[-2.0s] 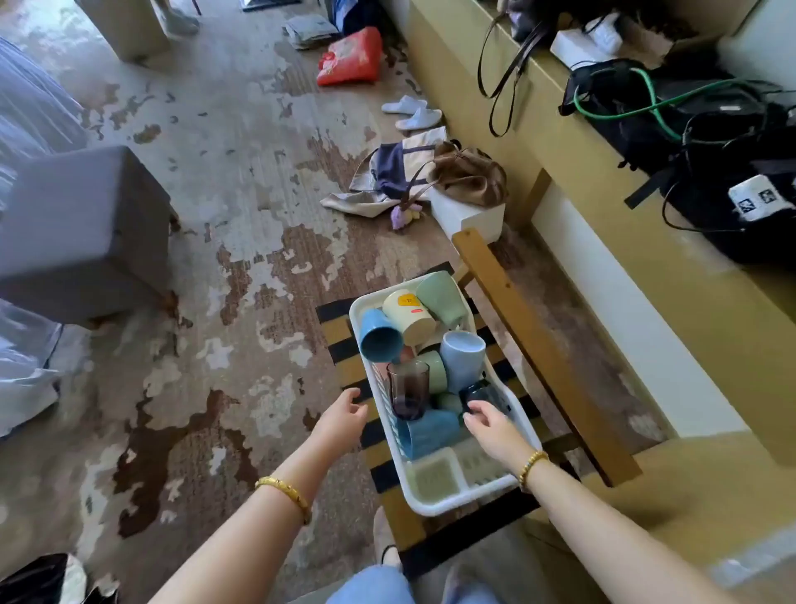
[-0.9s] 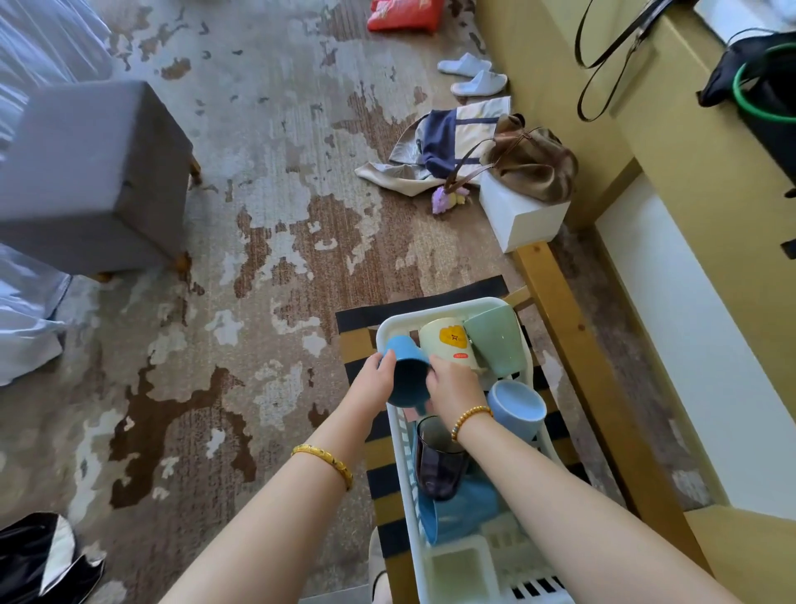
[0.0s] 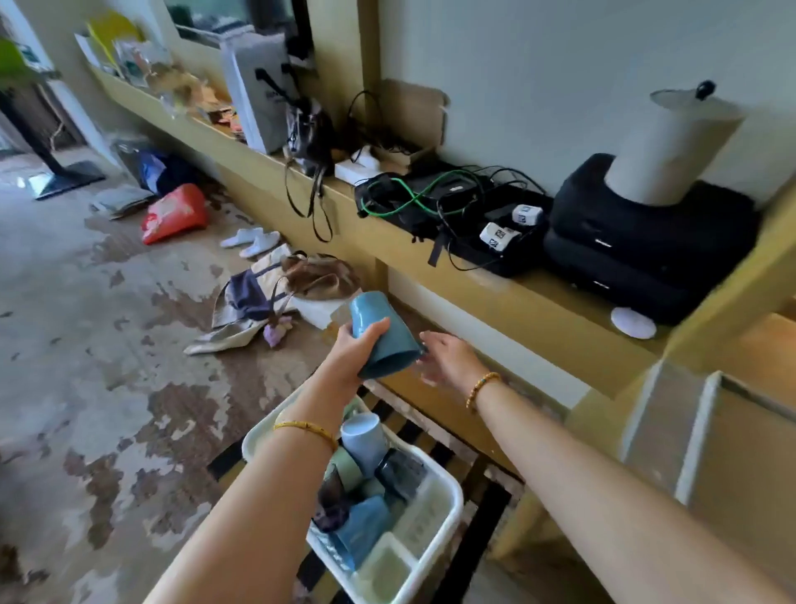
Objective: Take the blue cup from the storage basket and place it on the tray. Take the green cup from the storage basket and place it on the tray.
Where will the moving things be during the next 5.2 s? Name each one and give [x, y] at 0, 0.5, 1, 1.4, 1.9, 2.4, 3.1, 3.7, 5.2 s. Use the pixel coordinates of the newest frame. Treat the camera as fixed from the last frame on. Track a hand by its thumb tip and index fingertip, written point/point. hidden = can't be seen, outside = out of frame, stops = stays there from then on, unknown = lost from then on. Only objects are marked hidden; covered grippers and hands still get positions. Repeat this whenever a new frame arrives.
blue mug: [383, 334] [677, 375] outside outside [774, 409] [766, 406] [753, 410] stops
mint green mug: [345, 468] [345, 468] [345, 468] [345, 468] [345, 468] [345, 468] [345, 468] hidden [327, 483]
translucent purple cup: [331, 504] [331, 504] [331, 504] [331, 504] [331, 504] [331, 504] [331, 504] [331, 504] [306, 498]
left hand: [388, 319]/[367, 326] [691, 359]/[661, 364] outside outside [783, 426]/[783, 387] [775, 423]/[771, 373] [699, 354]/[702, 339] [419, 410]/[421, 402] [305, 491]/[296, 509]
right hand: [424, 335]/[414, 348] [710, 380]/[706, 388] outside outside outside/[793, 431] outside/[792, 432] outside [483, 399]/[459, 394] [345, 490]/[313, 458]

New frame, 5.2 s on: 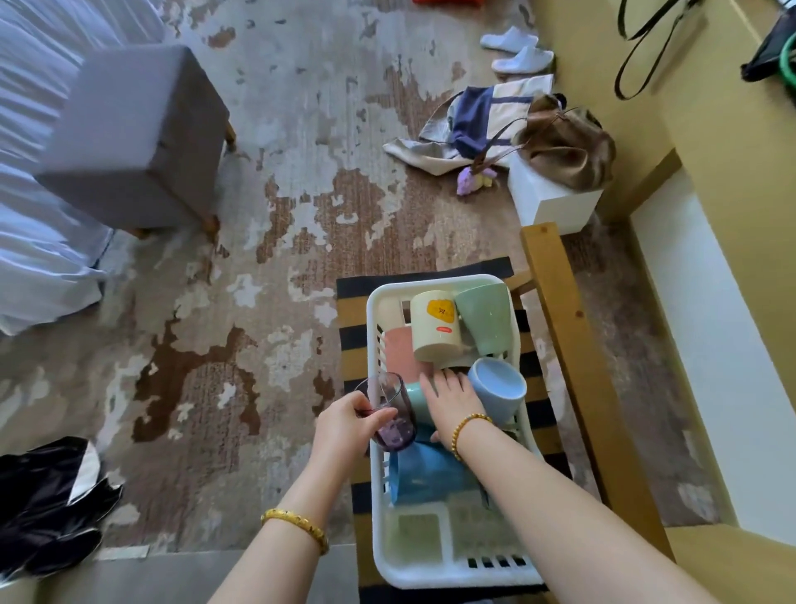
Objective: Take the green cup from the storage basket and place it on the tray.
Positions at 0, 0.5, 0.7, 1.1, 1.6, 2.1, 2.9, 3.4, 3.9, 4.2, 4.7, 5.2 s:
mint green mug: [420, 401] [414, 394] [417, 381] [459, 353] [495, 348] [498, 356] [693, 359] hidden hidden hidden outside outside
translucent purple cup: [391, 411] [372, 391] [364, 389] [391, 396] [429, 412] [438, 398] [445, 401] stops
left hand: [394, 408]/[374, 420] [369, 386]/[351, 403] [360, 383]/[343, 404] [398, 386]/[375, 399] [439, 391]/[418, 397] [443, 383]/[423, 380] [707, 275]/[665, 310] unknown
right hand: [432, 423]/[424, 365] [437, 419]/[421, 366] [433, 409]/[428, 350] [444, 367]/[479, 337] [479, 362]/[509, 342] [483, 368]/[513, 352] [737, 378]/[722, 331] unknown

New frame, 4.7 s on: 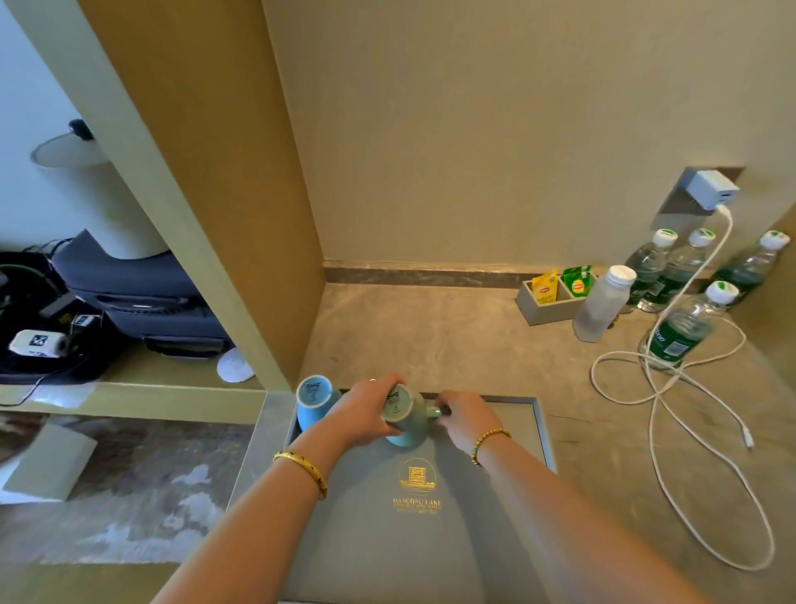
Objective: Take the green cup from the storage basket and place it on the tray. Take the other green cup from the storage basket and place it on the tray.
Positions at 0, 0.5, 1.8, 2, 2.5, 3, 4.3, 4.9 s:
left hand: [402, 429]/[405, 388] [400, 420]/[403, 377] outside/[4, 529] outside outside outside outside outside
right hand: [439, 417]/[437, 409] [428, 414]/[429, 407] [33, 516]/[51, 520] outside outside outside outside outside

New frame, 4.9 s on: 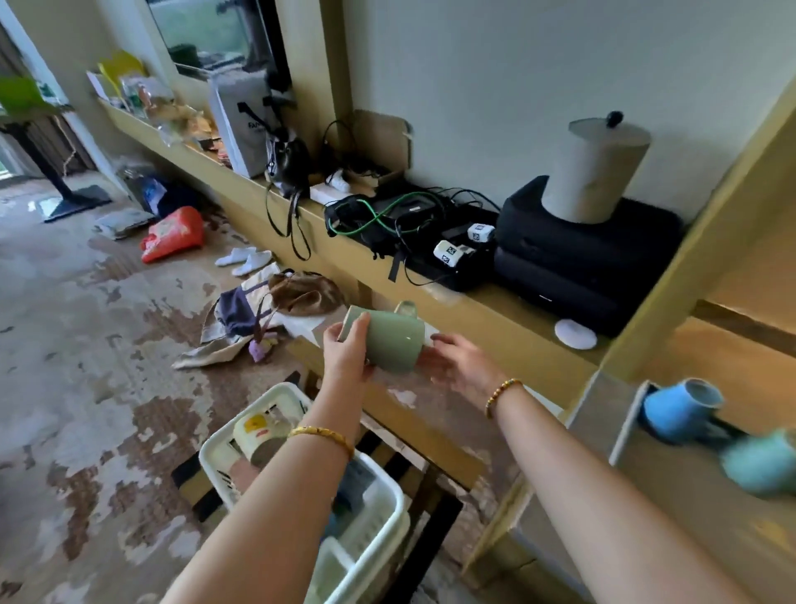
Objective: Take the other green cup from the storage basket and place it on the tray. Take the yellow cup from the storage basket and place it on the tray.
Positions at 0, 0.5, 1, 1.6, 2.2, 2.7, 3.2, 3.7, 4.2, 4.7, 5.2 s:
sage green mug: [386, 339] [634, 393] outside outside outside outside outside stops
left hand: [364, 314]/[352, 323] [637, 360]/[600, 350] outside outside outside outside outside [518, 380]/[517, 369] [324, 443]/[327, 437] [294, 470]/[277, 462] [264, 433]/[247, 443]
right hand: [430, 345]/[425, 341] [689, 387]/[674, 387] outside outside outside outside outside [557, 380]/[549, 386] [371, 414]/[367, 419] [323, 443]/[326, 424] [287, 421]/[286, 425]

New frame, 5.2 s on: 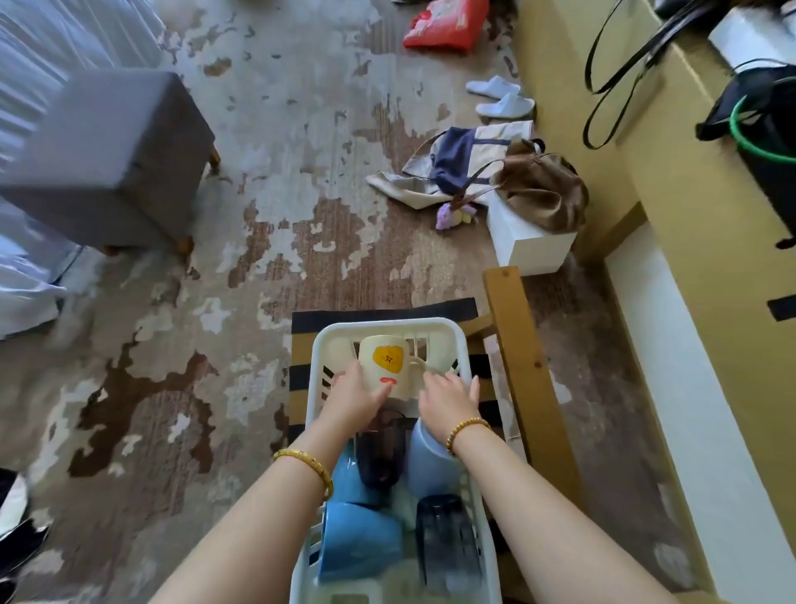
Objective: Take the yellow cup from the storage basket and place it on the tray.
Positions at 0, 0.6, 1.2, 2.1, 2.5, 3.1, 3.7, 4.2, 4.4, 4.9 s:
pale yellow cartoon mug: [384, 366] [380, 362] [384, 370] outside hidden outside outside outside outside outside
left hand: [391, 381]/[367, 368] [398, 374]/[343, 333] [392, 394]/[363, 335] unknown
right hand: [425, 387]/[421, 381] [430, 388]/[419, 355] [435, 370]/[423, 375] unknown

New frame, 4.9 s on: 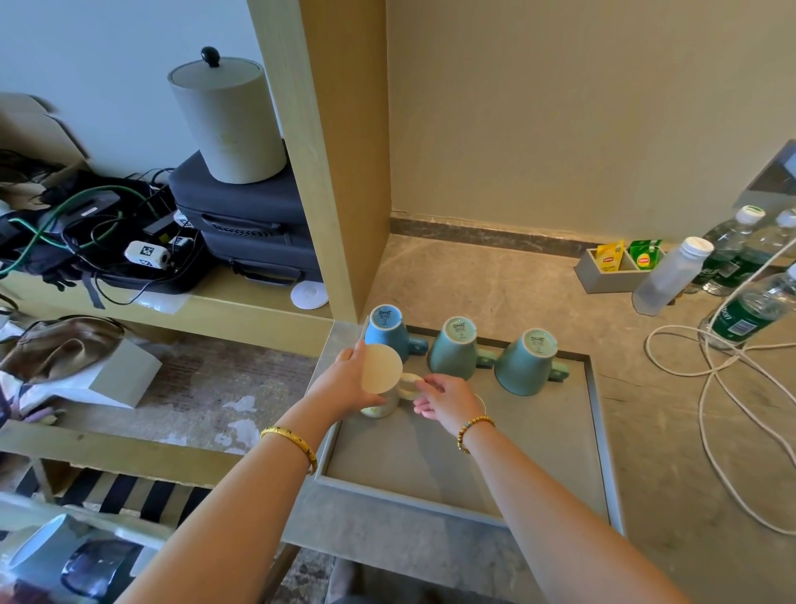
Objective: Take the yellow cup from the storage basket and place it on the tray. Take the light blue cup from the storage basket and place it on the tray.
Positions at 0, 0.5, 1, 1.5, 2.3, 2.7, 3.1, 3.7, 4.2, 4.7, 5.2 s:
light blue cup: [50, 550] [50, 550] [50, 550] [50, 550] [50, 550] [43, 563] [43, 565] [35, 562] [5, 551] outside outside
translucent purple cup: outside outside outside outside outside [27, 597] outside outside outside outside outside
left hand: [386, 400]/[360, 331] [386, 398]/[359, 330] [204, 403]/[201, 381] outside outside [25, 600]/outside outside outside [13, 594]/outside [24, 589]/outside outside
right hand: [417, 381]/[414, 380] [433, 383]/[428, 366] [250, 386]/[257, 392] [0, 544]/[20, 539] [21, 569]/[27, 531] [34, 578]/[32, 528] [30, 585]/[31, 533] [13, 584]/[22, 529] outside outside outside

